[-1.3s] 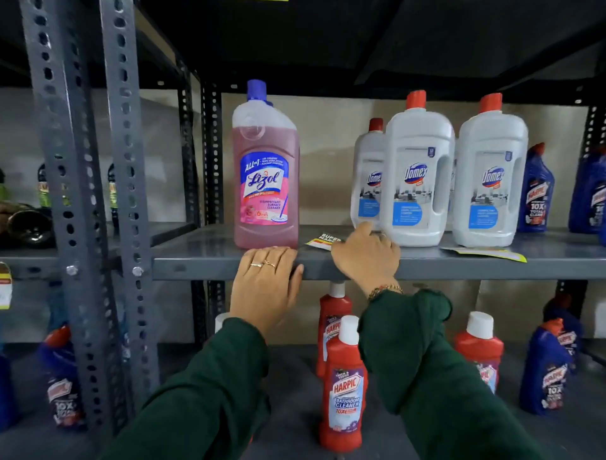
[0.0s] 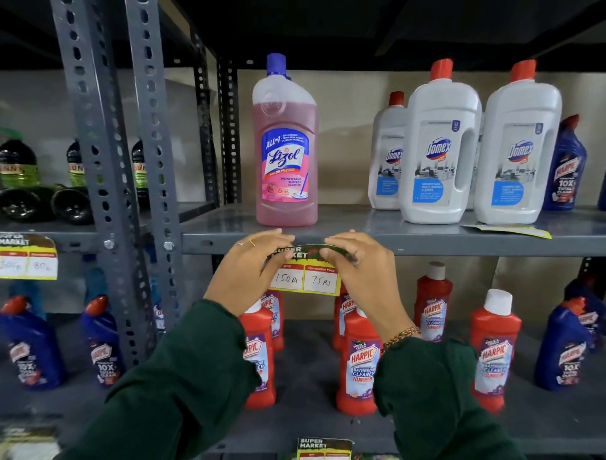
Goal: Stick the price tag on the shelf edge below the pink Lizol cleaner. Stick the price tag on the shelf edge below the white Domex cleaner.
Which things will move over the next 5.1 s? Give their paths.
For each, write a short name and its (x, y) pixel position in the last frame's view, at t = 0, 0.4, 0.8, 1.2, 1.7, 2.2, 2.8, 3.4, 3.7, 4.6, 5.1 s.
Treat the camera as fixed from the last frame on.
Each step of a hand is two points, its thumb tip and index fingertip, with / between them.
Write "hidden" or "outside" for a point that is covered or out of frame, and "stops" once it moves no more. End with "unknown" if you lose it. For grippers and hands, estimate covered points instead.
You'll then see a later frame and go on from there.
yellow and green price tag marked 150/75: (305, 270) (303, 276) (304, 274) (302, 259) (303, 259) (304, 259) (317, 259) stops
yellow and green price tag marked 200/150: (508, 230) (508, 230) (508, 230) (508, 230) (508, 230) (508, 230) (508, 230) (485, 230) (509, 227) (489, 260) (485, 260)
left hand: (289, 249)/(290, 247) (282, 255)/(280, 258) (286, 257)/(280, 258) (283, 239)/(278, 242) (285, 237)/(280, 225) (282, 227)/(277, 230) (305, 215)/(310, 200) (471, 232)/(452, 242) (497, 218)/(478, 199) (488, 232)/(489, 240) (499, 231)/(474, 224)
right hand: (327, 251)/(326, 242) (323, 253)/(325, 257) (322, 250)/(326, 252) (323, 236)/(326, 241) (320, 235)/(334, 225) (326, 232)/(339, 228) (381, 224)/(379, 215) (515, 221)/(535, 210) (535, 219)/(548, 199) (525, 239)/(528, 243) (515, 235)/(518, 235)

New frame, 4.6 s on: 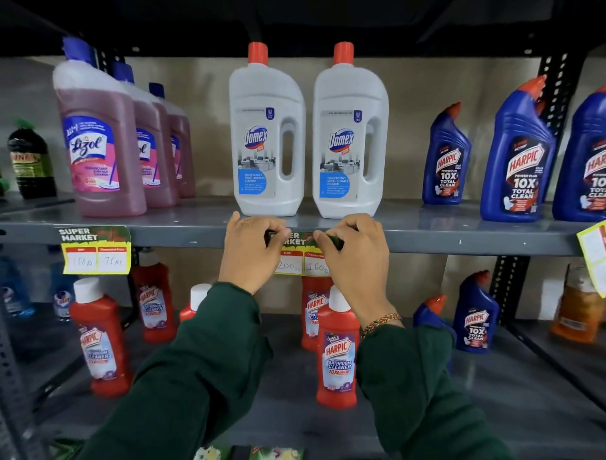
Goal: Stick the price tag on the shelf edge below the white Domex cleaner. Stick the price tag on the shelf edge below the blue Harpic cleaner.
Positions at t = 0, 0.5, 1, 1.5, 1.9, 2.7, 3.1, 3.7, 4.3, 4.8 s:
yellow and green price tag marked 200/150: (303, 254) (305, 254) (306, 251) (275, 251) stops
yellow and green price tag marked 120/100: (596, 254) (596, 254) (596, 254) (596, 254) (598, 249) (590, 268) (581, 276) (582, 260) stops
left hand: (285, 225)/(284, 233) (291, 223)/(286, 216) (265, 226)/(277, 219) (359, 211)/(355, 199) (547, 244)/(518, 232) (583, 240)/(567, 237) (566, 252)/(561, 258) (572, 233)/(559, 237) (592, 233)/(546, 225) (566, 228)/(542, 227)
right hand: (318, 233)/(327, 237) (301, 228)/(324, 228) (337, 230)/(330, 222) (431, 223)/(415, 202) outside outside (604, 254)/outside (605, 234)/outside (604, 229)/outside outside

